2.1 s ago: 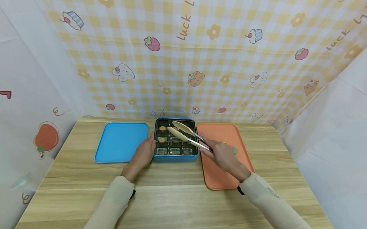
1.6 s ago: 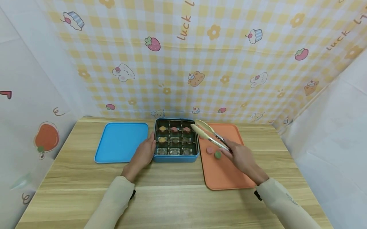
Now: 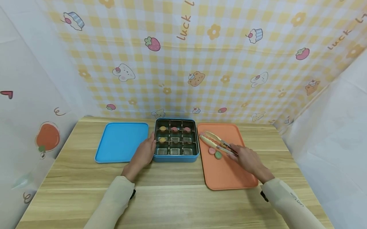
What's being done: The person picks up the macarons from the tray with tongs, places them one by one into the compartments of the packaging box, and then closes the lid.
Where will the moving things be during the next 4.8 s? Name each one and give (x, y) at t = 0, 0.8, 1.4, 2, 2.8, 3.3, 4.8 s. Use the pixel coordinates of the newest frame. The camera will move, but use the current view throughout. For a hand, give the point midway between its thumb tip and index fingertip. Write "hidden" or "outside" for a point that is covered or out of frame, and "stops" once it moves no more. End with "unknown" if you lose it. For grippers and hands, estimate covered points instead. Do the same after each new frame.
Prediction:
metal tongs with cream tips: (221, 146) (221, 142) (215, 138) (205, 138) (198, 143) (198, 144) (228, 149)
pink macaron: (203, 135) (204, 132) (197, 126) (186, 126) (177, 133) (177, 134) (176, 139)
right hand: (228, 155) (228, 154) (222, 149) (211, 148) (206, 153) (205, 152) (236, 158)

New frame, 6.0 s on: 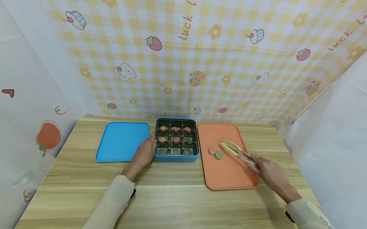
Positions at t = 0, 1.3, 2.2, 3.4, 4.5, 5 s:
metal tongs with cream tips: (240, 155) (241, 154) (231, 158) (224, 146) (208, 143) (214, 145)
pink macaron: (212, 151) (212, 151) (212, 149) (205, 135) (187, 134) (187, 140)
right hand: (249, 163) (250, 164) (240, 165) (232, 156) (217, 154) (221, 153)

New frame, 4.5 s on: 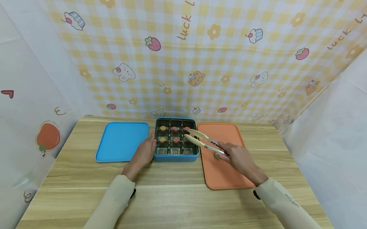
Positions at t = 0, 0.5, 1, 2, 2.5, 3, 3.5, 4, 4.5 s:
metal tongs with cream tips: (208, 142) (213, 144) (230, 154) (238, 166) (231, 156) (214, 155) (213, 154) (213, 154) (224, 151)
green macaron: (217, 155) (217, 155) (217, 155) (218, 154) (211, 144) (194, 145) (192, 145) (192, 146) (188, 151)
right hand: (216, 154) (221, 152) (239, 163) (247, 174) (239, 166) (223, 161) (221, 162) (222, 163) (232, 161)

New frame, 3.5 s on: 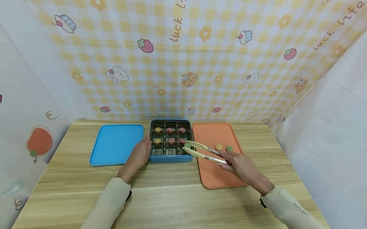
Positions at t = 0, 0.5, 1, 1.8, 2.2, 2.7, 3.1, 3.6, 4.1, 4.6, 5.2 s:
metal tongs with cream tips: (208, 154) (208, 153) (219, 150) (237, 155) (236, 156) (234, 156) (232, 154) (224, 149) (210, 148) (195, 153) (192, 153)
yellow macaron: (218, 147) (218, 147) (218, 147) (218, 147) (219, 147) (218, 147) (215, 145) (206, 141) (191, 139) (176, 146) (172, 147)
right hand: (216, 161) (217, 162) (227, 159) (245, 164) (244, 164) (242, 164) (241, 162) (231, 158) (218, 158) (203, 159) (200, 159)

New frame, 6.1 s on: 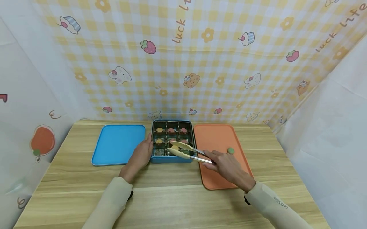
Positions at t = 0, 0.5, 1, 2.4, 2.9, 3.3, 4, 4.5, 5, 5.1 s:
metal tongs with cream tips: (193, 153) (197, 152) (222, 152) (249, 163) (242, 158) (229, 152) (209, 146) (190, 147) (178, 151) (178, 151)
green macaron: (231, 150) (231, 150) (231, 150) (231, 150) (224, 146) (211, 142) (189, 137) (169, 139) (158, 144) (158, 144)
right hand: (201, 160) (206, 159) (231, 162) (257, 172) (250, 167) (237, 161) (218, 156) (198, 153) (187, 156) (187, 157)

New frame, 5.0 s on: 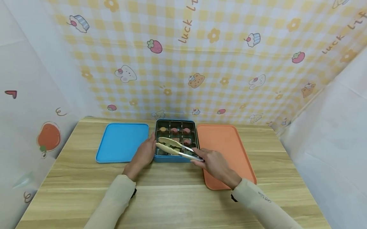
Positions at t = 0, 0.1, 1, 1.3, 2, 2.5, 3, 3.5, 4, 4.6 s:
metal tongs with cream tips: (181, 150) (181, 150) (204, 146) (219, 145) (230, 154) (231, 156) stops
green macaron: (161, 142) (161, 143) (162, 151) (162, 151) (162, 151) (162, 151) (162, 151) (162, 151) (162, 151) hidden
left hand: (152, 137) (152, 137) (152, 137) (152, 137) (152, 137) (151, 136) (139, 133) (120, 132) (104, 133) (98, 136)
right hand: (190, 156) (190, 156) (209, 155) (224, 158) (236, 167) (235, 169) (236, 162) (209, 137) (173, 134) (140, 142)

